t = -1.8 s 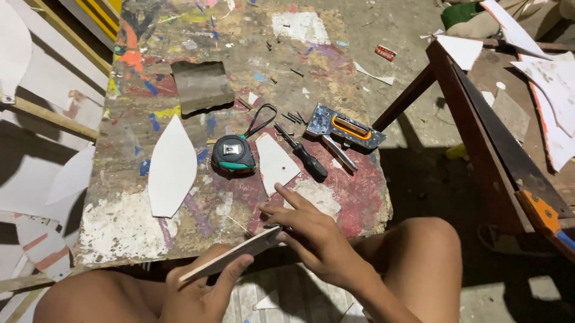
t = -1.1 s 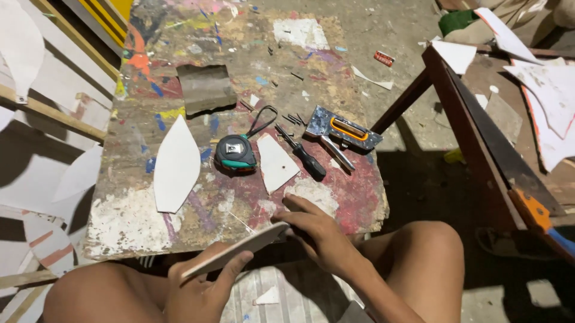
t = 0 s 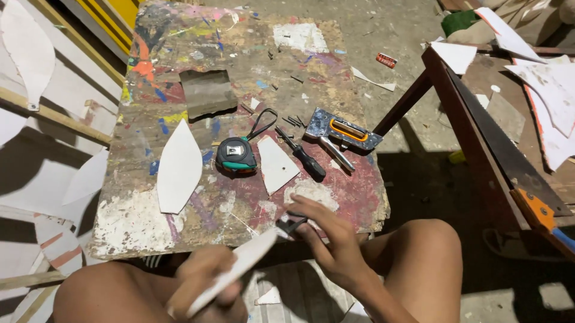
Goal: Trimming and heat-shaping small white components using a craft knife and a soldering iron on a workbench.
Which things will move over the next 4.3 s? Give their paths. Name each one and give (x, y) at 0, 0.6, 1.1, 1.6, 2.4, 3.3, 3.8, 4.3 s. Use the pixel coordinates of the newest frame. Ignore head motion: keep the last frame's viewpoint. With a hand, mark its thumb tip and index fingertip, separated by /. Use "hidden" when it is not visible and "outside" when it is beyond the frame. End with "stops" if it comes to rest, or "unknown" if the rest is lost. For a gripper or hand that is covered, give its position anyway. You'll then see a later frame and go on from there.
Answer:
white leaf-shaped cutout: (235, 267) (264, 272) (269, 263) (244, 264) (214, 252) (209, 253) (189, 254) (177, 240)
small folded dark sandpaper piece: (290, 224) (270, 256) (270, 254) (270, 252) (254, 234) (270, 225) (258, 232) (286, 219)
left hand: (232, 282)/(220, 267) (254, 264)/(259, 260) (258, 279)/(259, 281) (236, 280)/(228, 275) (196, 255)/(195, 262) (203, 263)/(210, 255) (169, 265)/(179, 268) (114, 255)/(114, 236)
right hand: (302, 226)/(290, 211) (276, 268)/(268, 248) (289, 260)/(274, 244) (281, 255)/(264, 239) (263, 235)/(251, 222) (276, 231)/(266, 217) (263, 236)/(258, 220) (292, 220)/(284, 202)

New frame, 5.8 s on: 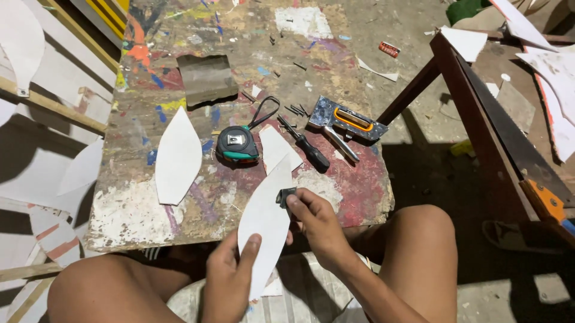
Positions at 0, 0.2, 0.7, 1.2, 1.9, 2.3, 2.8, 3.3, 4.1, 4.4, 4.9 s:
white leaf-shaped cutout: (265, 223) (251, 216) (266, 223) (270, 219) (267, 237) (286, 239) (275, 236) (274, 230) (280, 233) (290, 238) (270, 222)
small folded dark sandpaper piece: (286, 197) (270, 216) (283, 186) (278, 223) (320, 178) (309, 188) (304, 198) (319, 185) (305, 190) (336, 157) (318, 179)
left hand: (255, 234)/(258, 221) (239, 230)/(242, 221) (248, 236)/(249, 239) (249, 231)/(251, 228) (254, 240)/(255, 243) (270, 242)/(268, 241) (263, 242)/(262, 243) (260, 243)/(257, 248) (267, 243)/(266, 249) (276, 247)/(270, 249) (266, 259)/(276, 229)
right hand: (285, 199)/(284, 209) (273, 217)/(270, 225) (286, 188)/(279, 199) (280, 223)/(279, 238) (331, 174)/(320, 183) (314, 186)/(306, 195) (308, 195)/(302, 206) (327, 182)/(313, 196) (306, 187)/(308, 200) (337, 153)/(325, 162) (328, 182)/(329, 193)

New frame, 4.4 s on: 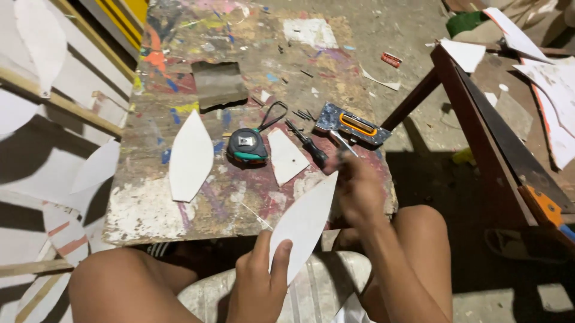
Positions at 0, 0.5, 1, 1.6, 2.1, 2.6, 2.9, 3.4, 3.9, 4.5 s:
white leaf-shaped cutout: (303, 227) (290, 211) (297, 223) (300, 216) (284, 199) (293, 172) stops
white leaf-shaped cutout: (190, 157) (190, 157) (190, 157) (190, 157) (190, 157) (191, 149) (210, 165) (294, 211) (295, 212) (302, 213)
small folded dark sandpaper piece: (341, 160) (325, 181) (318, 189) (329, 165) (358, 164) (332, 180) (319, 191) (317, 189) (328, 181) (349, 173)
left hand: (284, 245)/(277, 247) (274, 256)/(285, 226) (286, 257)/(299, 237) (289, 252)/(300, 236) (262, 222)/(241, 203) (205, 178)/(167, 159) (213, 197)/(192, 176) (284, 232)/(292, 204) (288, 227)/(292, 202) (290, 235)/(292, 206)
right hand: (342, 156)/(331, 165) (333, 184)/(335, 194) (323, 187)/(321, 198) (335, 161)/(328, 162) (366, 164)/(353, 168) (340, 178)/(327, 185) (323, 191)/(320, 201) (323, 185)/(315, 191) (336, 180)/(324, 189) (359, 172)/(338, 171)

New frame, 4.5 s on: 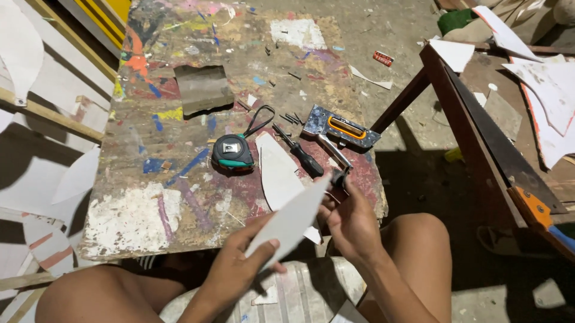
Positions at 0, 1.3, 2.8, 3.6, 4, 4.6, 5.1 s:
white leaf-shaped cutout: (289, 222) (274, 216) (282, 213) (281, 223) (286, 221) (292, 219) (279, 216)
small folded dark sandpaper piece: (338, 179) hidden hidden (291, 200) (295, 200) (292, 194) (290, 189)
left hand: (278, 244)/(280, 214) (260, 237)/(273, 211) (269, 233)/(272, 223) (266, 255)/(273, 225) (268, 259)/(279, 223) (279, 256)/(285, 227) (257, 250)/(269, 218)
right hand: (348, 178)/(327, 177) (300, 201)/(294, 188) (302, 199)/(289, 190) (301, 205)/(292, 194) (303, 207)/(295, 193) (314, 212)/(292, 202) (306, 195)/(289, 183)

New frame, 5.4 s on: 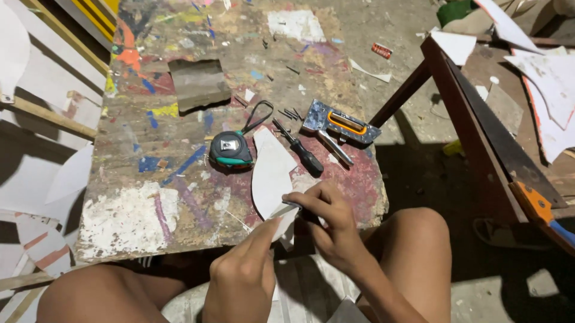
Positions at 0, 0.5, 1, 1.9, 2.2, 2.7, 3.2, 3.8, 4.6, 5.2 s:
white leaf-shaped cutout: (280, 224) (285, 222) (278, 226) (281, 229) (285, 242) (278, 245) (276, 239) (275, 240) (278, 240) (268, 238)
small folded dark sandpaper piece: (291, 204) (292, 192) (299, 195) (287, 208) (292, 235) (291, 229) (287, 228) (285, 225) (292, 219) (275, 232)
left hand: (261, 249)/(277, 218) (264, 255)/(274, 220) (239, 252)/(265, 232) (240, 262)/(270, 230) (266, 257)/(278, 240) (261, 251)/(277, 239) (256, 260)/(269, 245) (255, 266)/(270, 244) (260, 275)/(271, 244) (243, 261)/(262, 238)
right hand: (316, 219)/(288, 196) (316, 204)/(290, 188) (309, 206)/(295, 191) (305, 222)/(286, 203) (308, 241)/(290, 219) (310, 220)/(294, 212) (314, 224)/(290, 215) (310, 234)/(288, 215) (321, 229)/(290, 214) (291, 238)/(281, 217)

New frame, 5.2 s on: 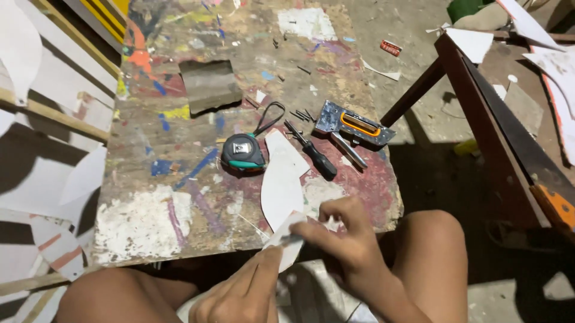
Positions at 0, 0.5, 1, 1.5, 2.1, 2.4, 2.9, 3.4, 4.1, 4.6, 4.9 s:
white leaf-shaped cutout: (283, 246) (285, 244) (283, 246) (293, 247) (287, 252) (288, 248) (280, 246) (254, 238) (288, 228) (281, 230) (287, 235)
small folded dark sandpaper piece: (290, 239) (298, 216) (292, 233) (303, 277) (297, 242) (297, 241) (295, 213) (304, 200) (343, 199) (351, 185) (354, 176)
left hand: (258, 270)/(277, 245) (258, 287)/(273, 247) (287, 279)/(279, 253) (299, 272)/(292, 262) (286, 286)/(284, 256) (277, 287)/(278, 253) (258, 271)/(260, 244) (242, 253)/(229, 229) (264, 264)/(259, 232) (256, 248)/(259, 231) (266, 260)/(270, 241)
right hand: (306, 246)/(296, 224) (308, 225)/(303, 210) (319, 235)/(303, 221) (306, 261)/(306, 252) (314, 238)/(302, 229) (309, 239)/(302, 230) (319, 227)/(296, 209) (318, 201)/(303, 188) (340, 201)/(321, 189) (351, 197)/(341, 167) (352, 186)/(347, 176)

